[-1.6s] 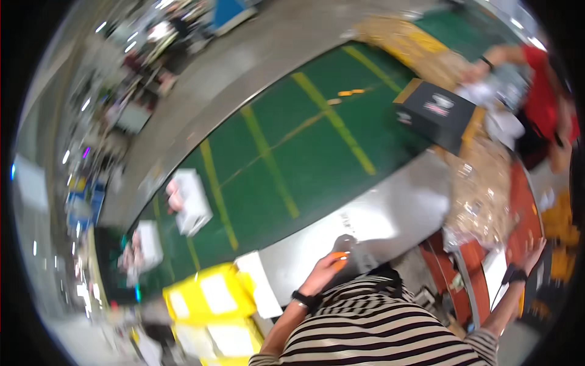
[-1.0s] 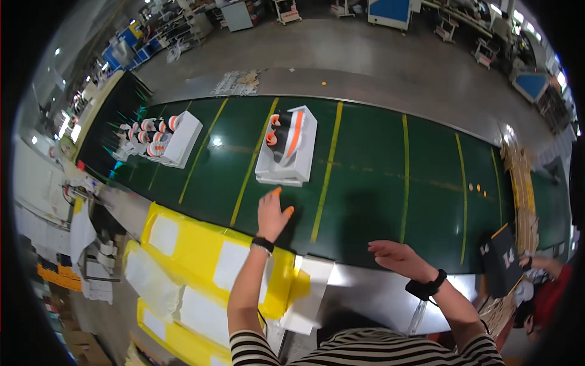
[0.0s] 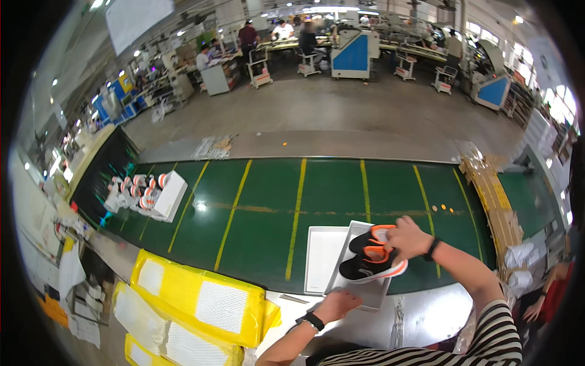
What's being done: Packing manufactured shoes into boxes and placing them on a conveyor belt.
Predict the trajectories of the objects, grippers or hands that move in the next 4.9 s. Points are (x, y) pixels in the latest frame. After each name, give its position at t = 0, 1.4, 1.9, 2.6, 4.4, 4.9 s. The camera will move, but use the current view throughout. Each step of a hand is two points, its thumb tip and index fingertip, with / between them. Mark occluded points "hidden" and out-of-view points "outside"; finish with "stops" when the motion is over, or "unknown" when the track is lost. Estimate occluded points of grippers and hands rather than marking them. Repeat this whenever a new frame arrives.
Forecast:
white shoe box: (364, 269) (441, 278) (357, 295) (329, 320) stops
white shoe box lid: (325, 259) (354, 262) (413, 309) stops
black and orange sneaker: (375, 240) hidden (459, 305) (459, 305) (449, 295) (316, 327)
black and orange sneaker: (372, 264) hidden (443, 307) stops
white wrapping paper sheet: hidden hidden (221, 305) (218, 308) (330, 316) (323, 319)
left hand: (351, 306)/(355, 303) (357, 297)/(364, 294) (358, 351)/(360, 347) (206, 309)/(207, 312) (249, 323)/(239, 320) (246, 336)/(253, 327)
right hand: (398, 265)/(392, 253) (441, 334)/(436, 327) (386, 323)/(383, 306) (370, 320)/(370, 308) (448, 310)/(460, 295) (321, 332)/(327, 320)

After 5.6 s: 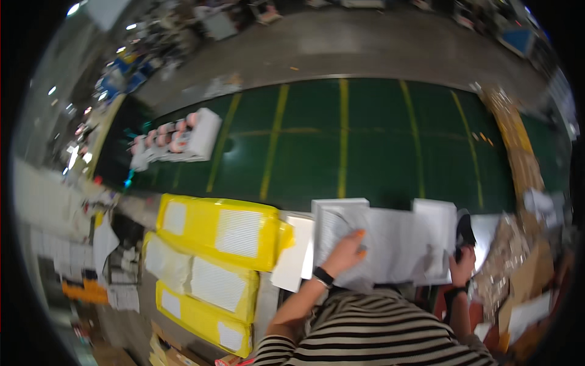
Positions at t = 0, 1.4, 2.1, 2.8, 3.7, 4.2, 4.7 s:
black and orange sneaker: (464, 236) (314, 245) (355, 240) (371, 241) hidden hidden hidden
white wrapping paper sheet: (379, 245) (380, 238) (397, 238) (400, 237) (360, 237) (362, 238) (357, 243)
left hand: (364, 252)/(363, 232) (306, 236)/(296, 240) (344, 219)/(337, 223) (370, 225)/(359, 220) (343, 225)/(341, 209) (340, 217)/(337, 213) (341, 222)/(338, 214)
right hand: (451, 259)/(461, 249) (320, 248)/(336, 235) (364, 268)/(363, 276) (388, 253)/(377, 256) (353, 236)/(350, 219) (354, 235)/(354, 219) (346, 241)/(352, 221)

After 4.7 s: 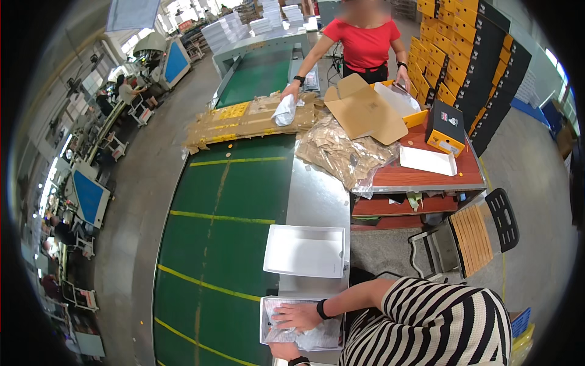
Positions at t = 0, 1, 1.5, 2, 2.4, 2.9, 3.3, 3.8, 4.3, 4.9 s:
white shoe box: (302, 323) (302, 323) (302, 323) (300, 318) (300, 314) (275, 201) (240, 94) (240, 94) hidden hidden
white shoe box lid: (304, 251) (293, 259) (293, 339) (296, 317) (297, 314) (268, 189) (238, 88) (238, 88) hidden hidden
black and orange sneaker: hidden outside outside outside outside outside outside outside outside (188, 363)
left hand: (283, 333)/(276, 335) (301, 325)/(277, 324) (304, 357)/(295, 355) (291, 330)/(289, 332) (290, 328)/(297, 327) (267, 302)/(271, 294) (253, 301)/(260, 280) (287, 322)/(286, 304) outside (247, 342)/(241, 340)
right hand: (299, 333)/(279, 328) (321, 258)/(306, 252) (309, 323)/(298, 310) (307, 306)/(310, 290) (313, 305)/(310, 290) (296, 171)/(286, 185) (228, 224)/(216, 235) (267, 311)/(279, 323) (276, 313)/(279, 310) (203, 339)/(190, 343)

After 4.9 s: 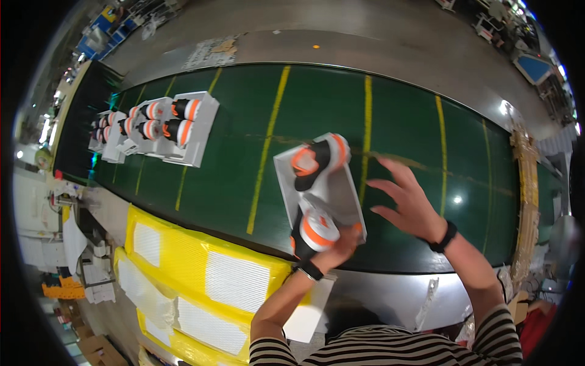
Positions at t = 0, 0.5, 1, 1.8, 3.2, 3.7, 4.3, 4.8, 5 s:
white shoe box: (322, 192) (426, 256) (433, 280) (413, 269) (371, 285) (352, 299) stops
white shoe box lid: (285, 188) (424, 218) stops
black and orange sneaker: (320, 160) (451, 270) (455, 324) (465, 313) (474, 317) (474, 317) (474, 317) (476, 311) (473, 310)
black and orange sneaker: (314, 231) (405, 289) (444, 338) (444, 322) (464, 300) stops
white wrapping paper sheet: hidden hidden hidden hidden (247, 288) (246, 284) (348, 303) (359, 280) (363, 281)
left hand: (356, 241)/(357, 231) (419, 301)/(420, 288) (405, 321)/(400, 314) (392, 312)/(392, 304) (292, 312)/(284, 305) (254, 294)/(255, 293) (251, 282)/(238, 280) (270, 295)/(255, 288) (268, 294)/(248, 289)
right hand: (385, 209)/(378, 185) (426, 264)/(416, 255) (430, 317)/(405, 315) (435, 321)/(434, 318) (395, 307)/(403, 284) (386, 326)/(399, 301) (426, 299)/(430, 284) (476, 304)/(486, 301) (470, 313)/(481, 309)

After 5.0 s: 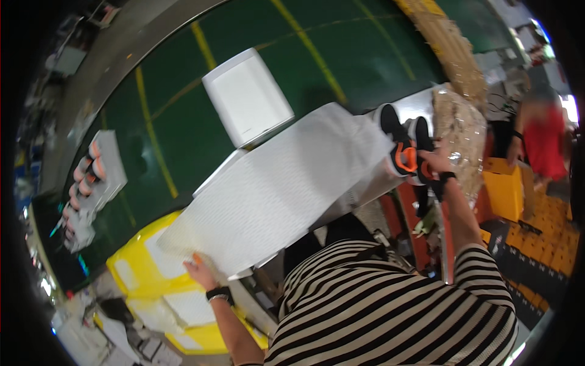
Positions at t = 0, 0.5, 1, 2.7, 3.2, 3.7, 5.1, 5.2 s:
white shoe box lid: (248, 97) (248, 97) (248, 97) (248, 97) (248, 97) (248, 97) (238, 215) (245, 205)
black and orange sneaker: (423, 146) (256, 217) (250, 217) hidden hidden hidden hidden hidden
black and orange sneaker: (398, 140) (398, 140) (398, 140) (263, 196) hidden hidden hidden hidden
white wrapping paper sheet: (274, 190) (248, 206) (249, 218) (285, 183) (234, 223) (235, 218) hidden hidden
left hand: (195, 252)/(185, 259) (197, 262)/(195, 262) (229, 252)/(231, 238) (240, 195)/(240, 203) (217, 200)/(198, 191) (197, 254)/(188, 247) (238, 228)/(231, 233) (239, 218)/(231, 222)
right hand: (424, 152)/(438, 140) (265, 213)/(263, 194) (265, 219)/(258, 201) (333, 185)/(332, 177) (253, 224)/(229, 211) (263, 177)/(247, 157) (266, 200)/(270, 185) (274, 187)/(281, 177)

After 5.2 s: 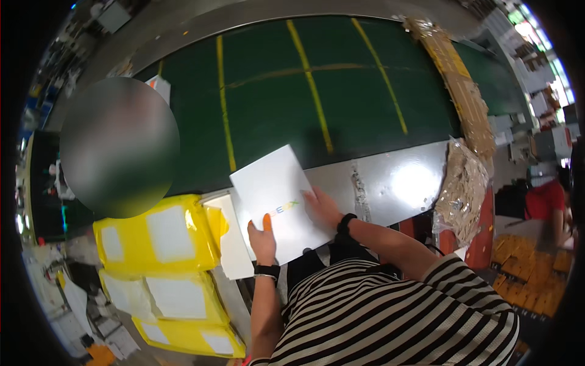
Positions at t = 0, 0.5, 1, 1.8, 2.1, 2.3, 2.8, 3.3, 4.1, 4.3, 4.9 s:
white shoe box: (282, 206) (388, 176) (487, 74) hidden hidden hidden hidden hidden hidden hidden hidden
white shoe box lid: (280, 203) (392, 162) (491, 72) hidden hidden hidden hidden hidden hidden hidden hidden
white shoe box: (159, 90) (159, 90) (159, 90) (180, 106) (268, 163) (316, 179) (336, 185) (344, 193) (289, 212) (285, 207) (262, 226)
white shoe box lid: hidden hidden hidden (203, 157) (282, 206) (302, 214) (319, 216) (362, 181) (343, 195) (342, 181) (366, 168)
pair of black and orange sneakers: (134, 121) (134, 121) (134, 121) (201, 104) (279, 152) (324, 168) (405, 157) (409, 172) stops
left hand: (266, 216)/(253, 220) (293, 200)/(312, 201) (272, 182)/(277, 179) (236, 136)/(234, 134) (324, 189)/(324, 185) (344, 214)/(341, 214) (358, 214)/(356, 206) (363, 221)/(357, 217) (338, 240)/(329, 237) (342, 232)/(332, 228) (335, 237)/(328, 225)
right hand: (304, 196)/(309, 191) (407, 195)/(391, 192) (441, 103)/(431, 97) (316, 118)/(311, 111) (319, 156)/(289, 145) (356, 183)/(345, 168) (407, 177)/(415, 164) (376, 219)/(365, 173) (363, 242)/(356, 198) (358, 232)/(355, 191) (386, 217)/(388, 187)

